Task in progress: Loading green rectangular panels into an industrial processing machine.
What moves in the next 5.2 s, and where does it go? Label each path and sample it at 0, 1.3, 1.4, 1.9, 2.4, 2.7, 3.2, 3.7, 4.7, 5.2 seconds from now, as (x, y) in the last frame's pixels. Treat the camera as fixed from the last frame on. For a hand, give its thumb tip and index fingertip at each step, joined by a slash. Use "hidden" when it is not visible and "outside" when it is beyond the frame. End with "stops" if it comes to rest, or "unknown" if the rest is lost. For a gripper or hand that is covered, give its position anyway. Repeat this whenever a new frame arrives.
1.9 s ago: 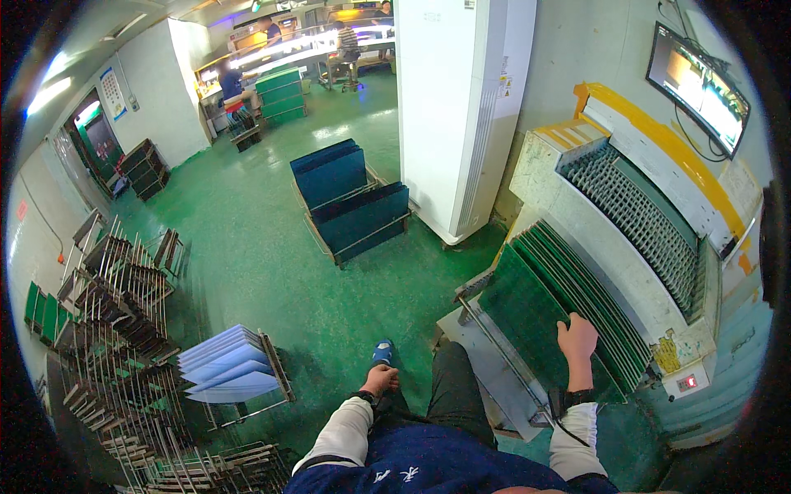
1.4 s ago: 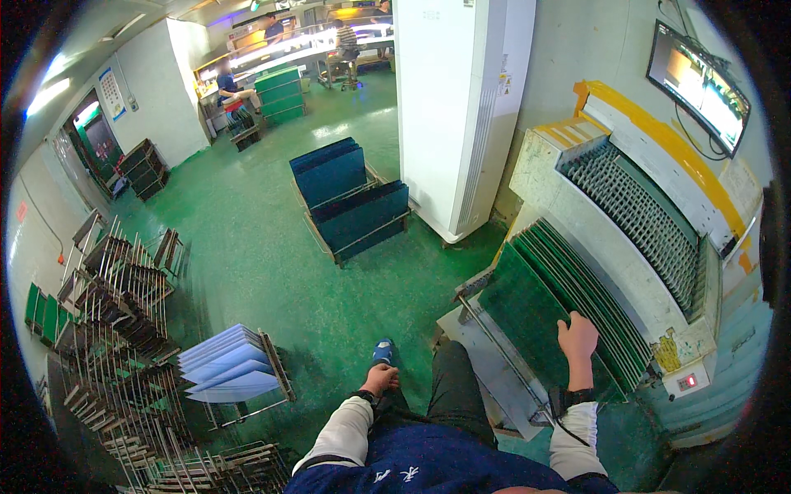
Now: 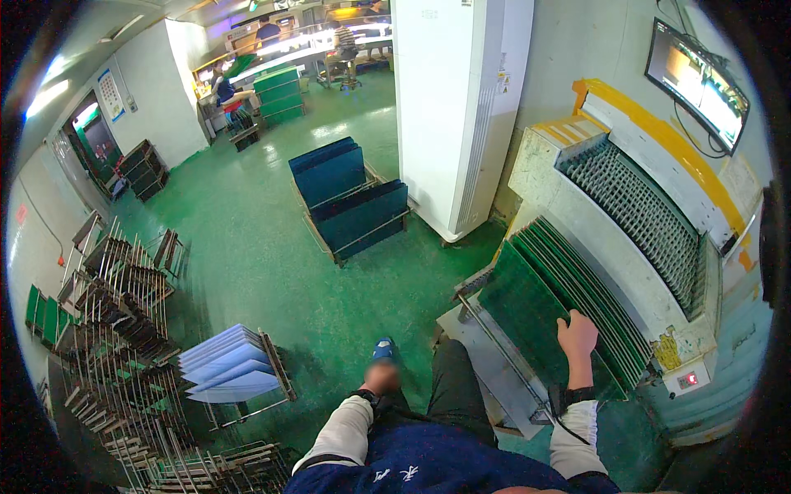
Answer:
green rectangular panel: (529, 315) (527, 313) (531, 312) (608, 292) (672, 198) (678, 222) (669, 213) (653, 195) stops
green rectangular panel: hidden hidden hidden hidden (554, 320) (554, 320) (554, 320) (554, 320) (554, 320) (540, 311)
right hand: (562, 322)/(573, 320) (559, 320)/(570, 319) (563, 321)/(573, 317) (623, 283)/(634, 275) (707, 245)/(705, 239) (680, 257)/(678, 258) (657, 241)/(656, 242) (642, 220)/(633, 226) (572, 317)/(577, 311) (569, 323)/(578, 322)

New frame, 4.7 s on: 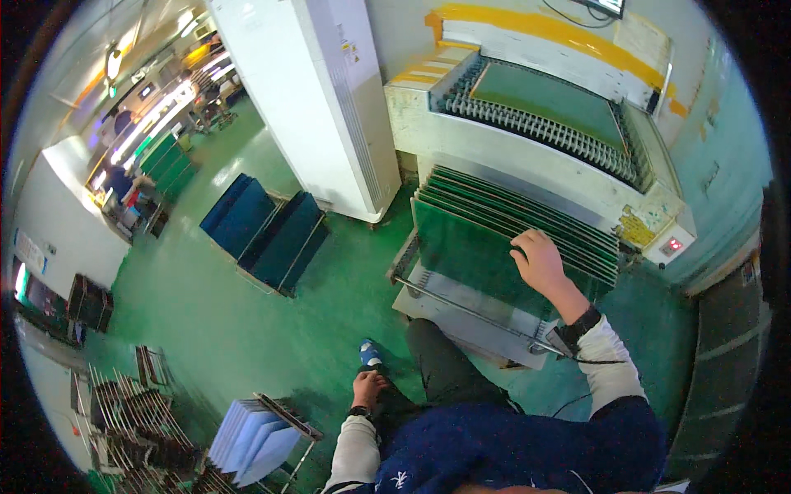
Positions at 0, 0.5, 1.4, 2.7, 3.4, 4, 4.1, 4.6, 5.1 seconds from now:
green rectangular panel: (494, 258) (483, 258) (479, 260) (476, 260) (477, 260) (478, 261) stops

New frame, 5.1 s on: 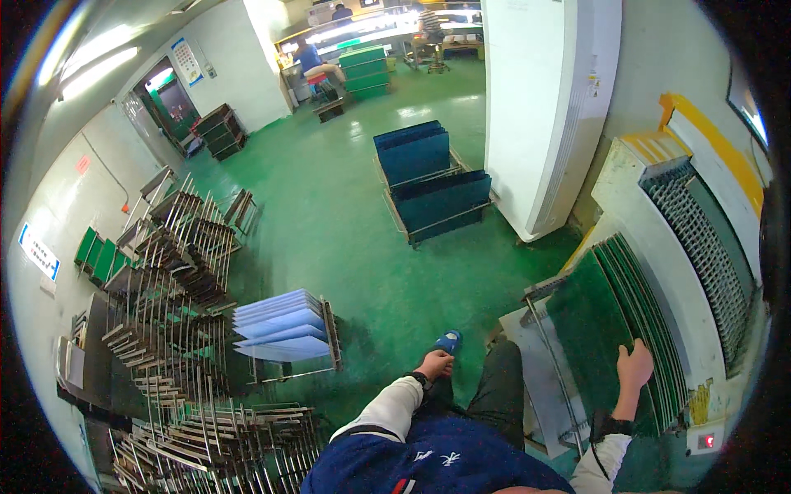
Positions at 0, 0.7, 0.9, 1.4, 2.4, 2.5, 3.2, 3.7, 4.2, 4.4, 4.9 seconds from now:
green rectangular panel: (592, 337) (592, 337) (592, 336) (592, 336) (592, 335) (592, 335) (596, 335) (599, 338) (652, 314) (702, 251) (743, 267)

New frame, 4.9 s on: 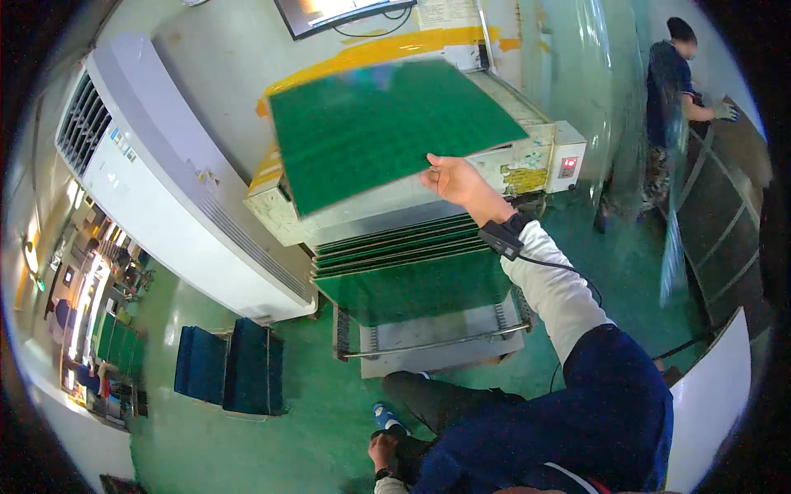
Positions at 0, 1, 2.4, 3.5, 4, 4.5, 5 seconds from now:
green rectangular panel: (383, 128) (383, 134) (447, 106) stops
left hand: (385, 435)/(385, 436) (385, 435)/(385, 435) (384, 429)/(390, 433) (570, 434)/(586, 423) (587, 434)/(586, 419) (580, 425)/(603, 405) (571, 429)/(587, 410)
right hand: (431, 158)/(428, 159) (381, 169)/(387, 161) (414, 298)/(406, 269) (417, 281)/(416, 279) stops

